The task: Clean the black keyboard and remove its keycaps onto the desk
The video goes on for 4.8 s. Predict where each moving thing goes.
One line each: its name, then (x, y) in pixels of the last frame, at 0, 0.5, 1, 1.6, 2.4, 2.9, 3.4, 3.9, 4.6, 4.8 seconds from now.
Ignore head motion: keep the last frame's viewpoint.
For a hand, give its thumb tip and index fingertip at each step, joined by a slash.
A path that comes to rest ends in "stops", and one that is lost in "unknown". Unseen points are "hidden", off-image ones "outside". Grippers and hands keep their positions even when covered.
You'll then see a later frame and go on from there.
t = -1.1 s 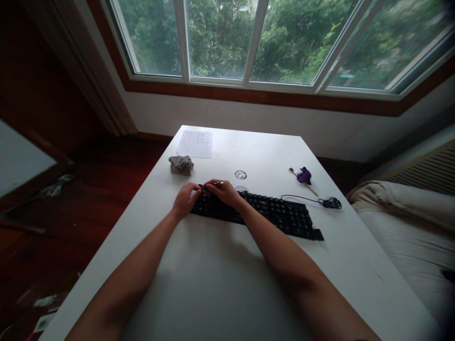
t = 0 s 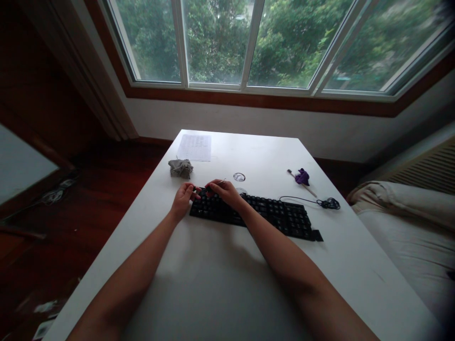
wire keycap puller with black handle: (207, 190) (234, 236) (235, 234) (234, 234) (240, 235) (240, 235) (251, 203) (225, 182) (213, 177) (209, 181)
black keycap: (195, 190) (193, 190) (194, 189) (190, 186) (206, 167) stops
left hand: (193, 186)/(194, 187) (196, 190)/(196, 189) (198, 192)/(197, 186) (194, 189)/(194, 183) (208, 169)/(208, 168) (205, 166)/(208, 162) (202, 186)/(205, 186) (203, 188)/(206, 185) (204, 191)/(205, 189) (203, 191)/(205, 189)
right hand: (210, 185)/(206, 187) (235, 233)/(229, 235) (236, 230)/(230, 233) (236, 230)/(231, 233) (241, 233)/(235, 235) (241, 234)/(235, 234) (251, 205)/(247, 202) (222, 178)/(223, 183) (210, 181)/(211, 181) (209, 186)/(210, 186)

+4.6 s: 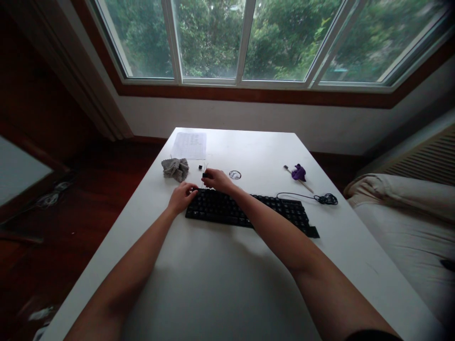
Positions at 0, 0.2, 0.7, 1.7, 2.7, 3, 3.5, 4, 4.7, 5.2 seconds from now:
wire keycap puller with black handle: (205, 176) (201, 180) (203, 181) (216, 187) (219, 188) (221, 188) (224, 187) stops
black keycap: hidden hidden (198, 190) (207, 191) (208, 191) (197, 179) (207, 165) (206, 165) (203, 165) (202, 165)
left hand: (196, 191)/(198, 188) (196, 190)/(197, 188) (196, 190)/(197, 188) (202, 192)/(208, 188) (206, 192)/(211, 188) (199, 180)/(200, 174) (208, 167)/(212, 163) (206, 168)/(208, 165) (202, 167)/(205, 165) (200, 168)/(204, 163)
right hand: (202, 180)/(204, 180) (201, 186)/(203, 185) (202, 184)/(202, 184) (218, 186)/(215, 186) (223, 187)/(219, 187) (225, 186)/(221, 188) (227, 186)/(222, 188) (228, 183)/(223, 185) stops

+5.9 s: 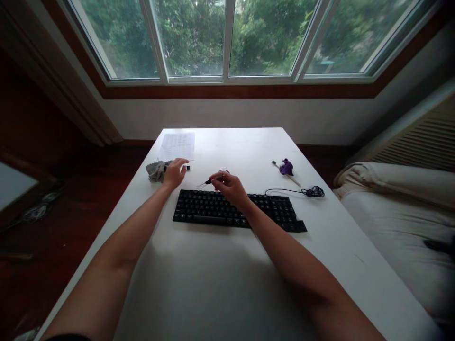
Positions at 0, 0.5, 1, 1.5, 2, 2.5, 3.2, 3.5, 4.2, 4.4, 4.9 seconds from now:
wire keycap puller with black handle: (209, 181) (198, 180) (189, 180) (188, 184) (199, 186) (206, 185) (205, 186) (213, 184) (215, 180) stops
black keycap: hidden hidden hidden hidden (187, 190) (194, 190) (194, 189) (188, 179) (193, 165) stops
left hand: (186, 167)/(189, 163) (186, 186)/(189, 184) (189, 189)/(191, 188) (188, 189)/(191, 188) (188, 189)/(192, 189) (194, 192)/(199, 186) (197, 192)/(203, 187) (187, 180)/(192, 175) (192, 168)/(195, 164) stops
right hand: (212, 181)/(211, 180) (197, 179)/(196, 180) (191, 180)/(189, 182) (189, 187)/(188, 187) (201, 187)/(197, 186) (208, 184)/(206, 181) (207, 187)/(204, 184) (216, 182)/(213, 181) (219, 179)/(216, 177) stops

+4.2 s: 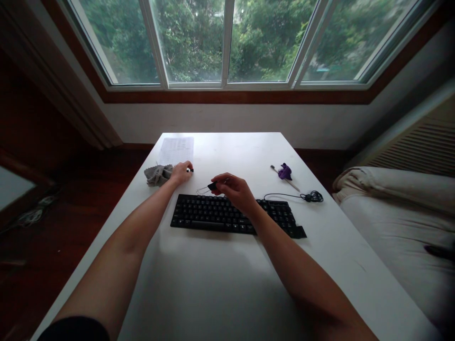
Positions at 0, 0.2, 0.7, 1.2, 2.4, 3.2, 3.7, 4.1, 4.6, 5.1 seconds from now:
wire keycap puller with black handle: (213, 186) (213, 186) (213, 186) (213, 186) (194, 184) (207, 189) (207, 191) (207, 191) (208, 190) (214, 187)
black keycap: hidden hidden hidden hidden hidden (196, 195) (196, 195) (197, 196) (195, 190) (194, 170)
left hand: (191, 173)/(193, 169) (191, 173)/(193, 171) (192, 172)/(194, 171) (191, 170)/(193, 170) (187, 194)/(193, 192) (189, 194)/(194, 190) (197, 197)/(203, 196) (198, 195)/(203, 195) (195, 194)/(199, 187) (194, 173)/(198, 171)
right hand: (217, 185)/(213, 182) (216, 184)/(213, 182) (217, 184)/(214, 182) (218, 184)/(214, 182) (194, 184)/(193, 185) (209, 188)/(212, 187) (209, 191)/(211, 190) (209, 190)/(211, 190) (211, 189)/(213, 188) (217, 186)/(219, 185)

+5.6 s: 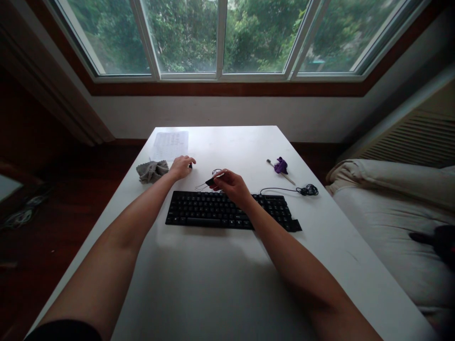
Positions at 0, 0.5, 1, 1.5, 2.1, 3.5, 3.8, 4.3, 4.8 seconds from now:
wire keycap puller with black handle: (210, 181) (211, 181) (207, 181) (195, 182) (205, 189) (207, 189) (207, 192) (213, 196) (211, 195)
black keycap: hidden hidden hidden hidden (196, 194) (198, 192) (196, 188) (196, 166) (196, 165)
left hand: (190, 169)/(196, 165) (189, 169)/(195, 164) (193, 192)/(196, 190) (193, 194)/(197, 194) (193, 194)/(196, 193) (198, 189)/(203, 192) (197, 189)/(200, 187) (197, 168)/(200, 167) (196, 168)/(199, 166)
right hand: (214, 180)/(216, 179) (214, 178)/(216, 178) (207, 179)/(207, 179) (194, 182)/(193, 184) (207, 189)/(207, 189) (210, 189)/(211, 188) (208, 196)/(207, 194) (212, 198)/(211, 197) (211, 198)/(209, 198)

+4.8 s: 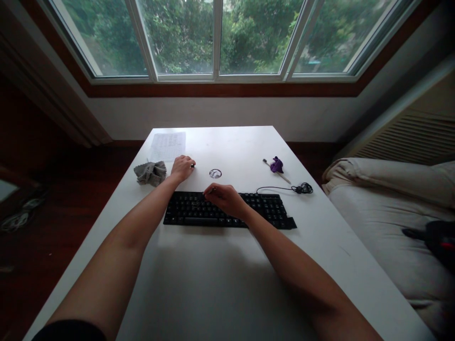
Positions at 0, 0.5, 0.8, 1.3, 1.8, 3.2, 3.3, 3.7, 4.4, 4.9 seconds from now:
black keyboard: (225, 209) (225, 209) (225, 209) (227, 201) stops
wire keycap puller with black handle: (207, 194) (207, 195) (204, 225) (215, 228) (221, 185) (210, 178) (212, 178) (207, 189) (207, 190) (212, 194)
left hand: (193, 168)/(196, 166) (194, 167)/(197, 162) (202, 208)/(208, 193) (200, 219)/(205, 191) (198, 215)/(200, 189) (200, 216)/(203, 195) (201, 215)/(203, 194) (195, 198)/(198, 191) (195, 194)/(201, 193) (197, 184)/(200, 178)
right hand: (206, 197)/(204, 197) (206, 198)/(205, 197) (205, 219)/(205, 220) (215, 221)/(216, 221) (225, 180)/(226, 181) (211, 177)/(213, 177) (214, 176)/(216, 176) (208, 188)/(209, 186) (211, 190)/(210, 188) (213, 194)/(212, 193)

